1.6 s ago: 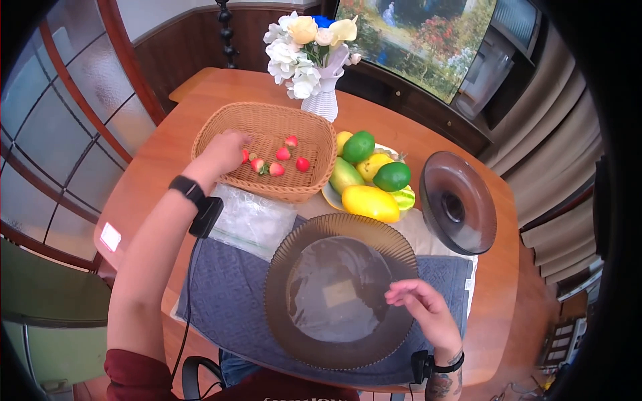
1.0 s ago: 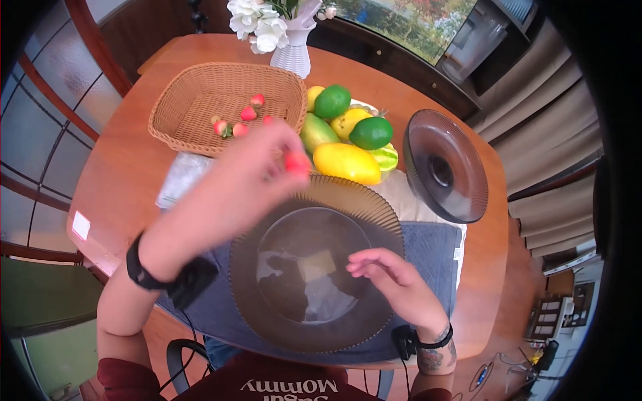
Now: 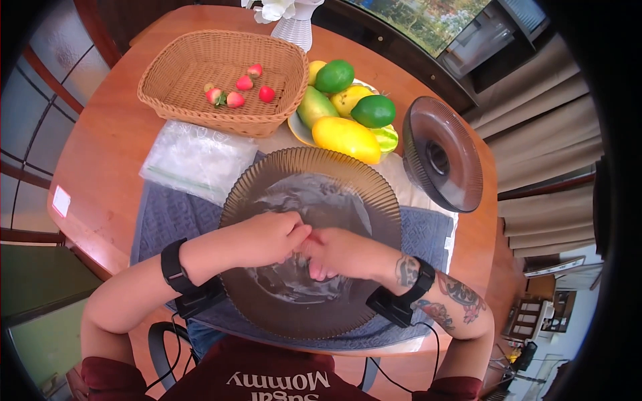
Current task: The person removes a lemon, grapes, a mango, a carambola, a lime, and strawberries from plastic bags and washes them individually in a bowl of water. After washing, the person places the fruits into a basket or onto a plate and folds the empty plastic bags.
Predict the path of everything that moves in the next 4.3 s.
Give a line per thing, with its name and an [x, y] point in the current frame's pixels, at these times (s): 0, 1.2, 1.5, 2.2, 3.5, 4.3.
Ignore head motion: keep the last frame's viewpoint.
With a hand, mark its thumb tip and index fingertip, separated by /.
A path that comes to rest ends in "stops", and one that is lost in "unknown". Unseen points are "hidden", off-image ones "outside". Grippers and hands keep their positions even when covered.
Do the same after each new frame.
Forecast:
red strawberry: [306, 237] [308, 225] [309, 226] [311, 225] [317, 242] [307, 249]
left hand: [309, 235]/[296, 240] [310, 232]/[302, 220] [310, 232]/[298, 224] [306, 237]/[303, 219] [315, 247]/[305, 236] [304, 235]/[297, 230]
right hand: [297, 242]/[300, 262] [320, 212]/[304, 239] [321, 222]/[314, 250] [317, 228]/[317, 221] [312, 265]/[315, 240] [308, 249]/[315, 243]

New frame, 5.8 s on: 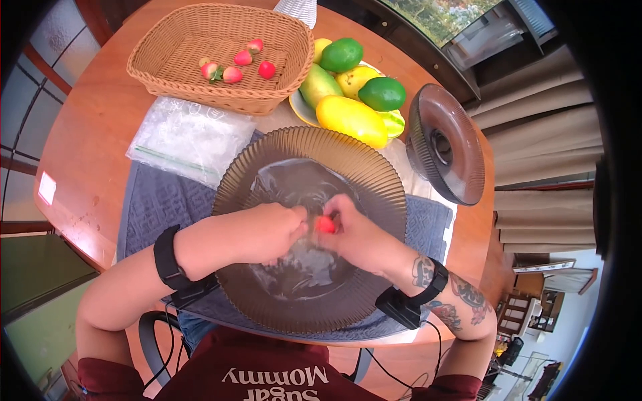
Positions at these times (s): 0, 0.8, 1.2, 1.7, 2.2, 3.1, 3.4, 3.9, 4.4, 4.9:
red strawberry: [325, 225] [308, 210] [309, 213] [318, 216] [302, 225] [372, 205] [376, 117] [344, 78] [350, 87] [350, 87]
left hand: [307, 229]/[294, 229] [308, 218]/[304, 207] [311, 225]/[312, 205] [310, 226]/[309, 210] [296, 230]/[303, 215] [298, 211]/[295, 211] [305, 261]/[304, 254] [291, 256]/[293, 249] [220, 61]/[227, 61] [233, 77]/[228, 69]
right hand: [313, 231]/[323, 213] [323, 208]/[319, 200] [312, 209]/[308, 211] [328, 208]/[321, 210] [325, 226]/[323, 211] [381, 218]/[379, 198] [387, 128]/[393, 109] [355, 78]/[363, 62] [390, 131]/[381, 125] [334, 272]/[319, 261]

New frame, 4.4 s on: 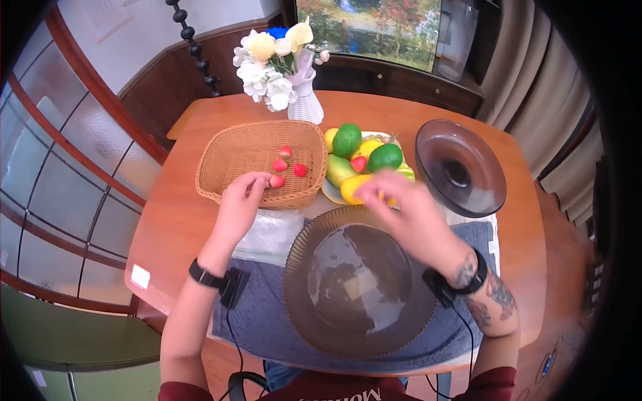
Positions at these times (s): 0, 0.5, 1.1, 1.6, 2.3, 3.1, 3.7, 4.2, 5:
red strawberry with pale top: [277, 180] [277, 174] [355, 257] [369, 284] [360, 266] [363, 265] [369, 261] [373, 263] [368, 259]
left hand: [262, 180]/[267, 177] [277, 183]/[271, 176] [353, 267]/[345, 253] [370, 287]/[356, 291] [364, 261]/[357, 271] [366, 258]/[356, 262] [364, 261]/[360, 261] [359, 250]/[358, 259] [371, 259]/[364, 272]
right hand: [367, 201]/[364, 198] [365, 302]/[357, 298] [378, 280]/[368, 268] [365, 299]/[368, 297] [374, 269]/[365, 275] [366, 268]/[368, 267] [367, 271]/[367, 262] [370, 274]/[375, 257] [368, 269]/[372, 263]

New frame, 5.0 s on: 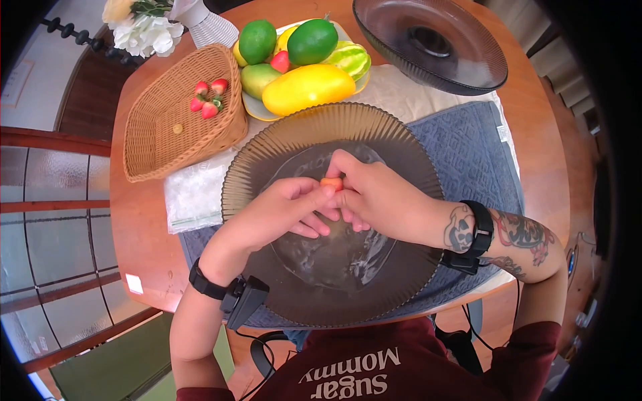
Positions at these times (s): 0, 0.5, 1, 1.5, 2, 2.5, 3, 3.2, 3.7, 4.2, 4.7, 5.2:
red strawberry with pale top: [331, 184] [317, 176] [324, 196] [322, 180] [324, 170] [322, 173] [338, 231] [334, 212] [344, 180] [328, 189] [330, 208] [328, 196]
left hand: [333, 185]/[335, 201] [325, 178]/[324, 189] [332, 215]/[314, 205] [331, 191]/[326, 186] [315, 166]/[327, 173] [313, 163]/[323, 177] [348, 244]/[334, 234] [334, 205]/[323, 203] [321, 187]/[324, 197] [325, 175]/[330, 191] [332, 200]/[322, 206] [326, 188]/[315, 204]
right hand: [335, 199]/[339, 188] [348, 190]/[332, 177] [349, 182]/[342, 164] [325, 176]/[338, 199] [325, 171]/[339, 190] [339, 186]/[340, 187] [348, 192]/[344, 178] [339, 205]/[343, 192] [348, 193]/[349, 173] [339, 198]/[334, 178] [341, 223]/[335, 201] [333, 201]/[333, 187]

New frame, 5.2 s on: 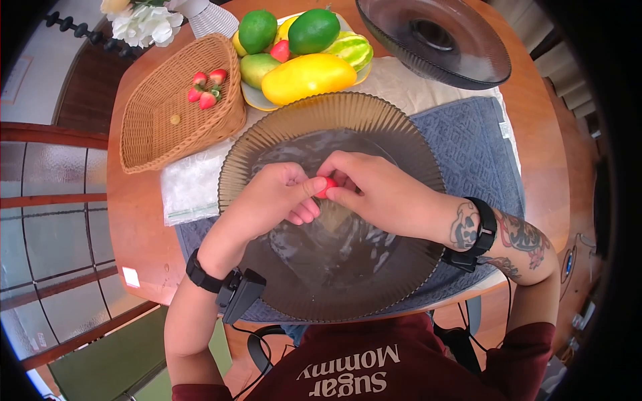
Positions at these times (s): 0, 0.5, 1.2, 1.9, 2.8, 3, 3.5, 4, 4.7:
red strawberry with pale top: [326, 187] [330, 199] [336, 178] [340, 126] [333, 12] [335, 16] [340, 26] stops
strawberry with green leaves: [208, 100] [208, 100] [208, 100] [208, 100] [208, 100] [208, 100] [208, 100] [207, 99] [334, 255]
left hand: [325, 179]/[313, 195] [321, 170]/[320, 190] [331, 192]/[332, 173] [303, 157]/[318, 154] [317, 176]/[333, 176] [321, 189]/[334, 187] [171, 101]/[183, 94] [211, 106]/[207, 97] [336, 261]/[323, 243]
right hand: [331, 192]/[332, 178] [345, 210]/[345, 189] [329, 183]/[338, 172] [342, 157]/[337, 116] [339, 24]/[344, 14] [326, 30]/[334, 15] outside [360, 187]/[340, 195] [356, 192]/[345, 163]

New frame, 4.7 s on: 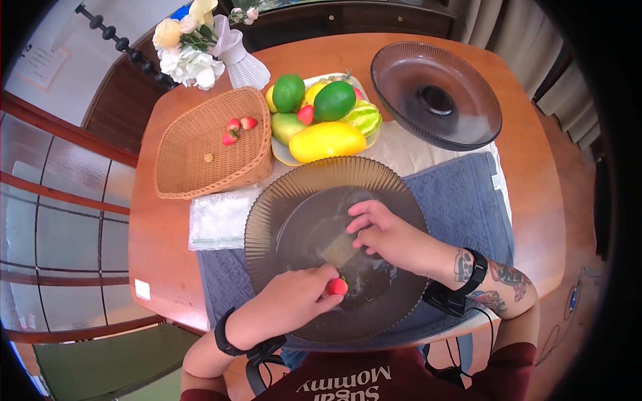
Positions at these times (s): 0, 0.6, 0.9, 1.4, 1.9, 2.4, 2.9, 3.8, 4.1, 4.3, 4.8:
strawberry with green leaves: [337, 287] [336, 256] [339, 239] [322, 247] [326, 254] [354, 226] [329, 252] [341, 241] [341, 240] [340, 239] [323, 246]
left hand: [338, 291]/[330, 277] [334, 256]/[325, 261] [324, 245]/[318, 239] [330, 250]/[322, 242] [325, 261]/[322, 235] [323, 253]/[320, 241] [333, 264]/[321, 249] [322, 239]/[313, 234] [335, 262]/[323, 259] [333, 251]/[322, 254] [328, 248]/[310, 241]
right hand: [359, 237]/[353, 213] [338, 272]/[338, 248] [342, 248]/[341, 230] [334, 251]/[336, 242] [338, 256]/[331, 237] [354, 238]/[352, 214] [332, 251]/[341, 249] [340, 255]/[354, 244] [341, 253]/[361, 245] [342, 254]/[360, 245] [351, 234]/[347, 223]

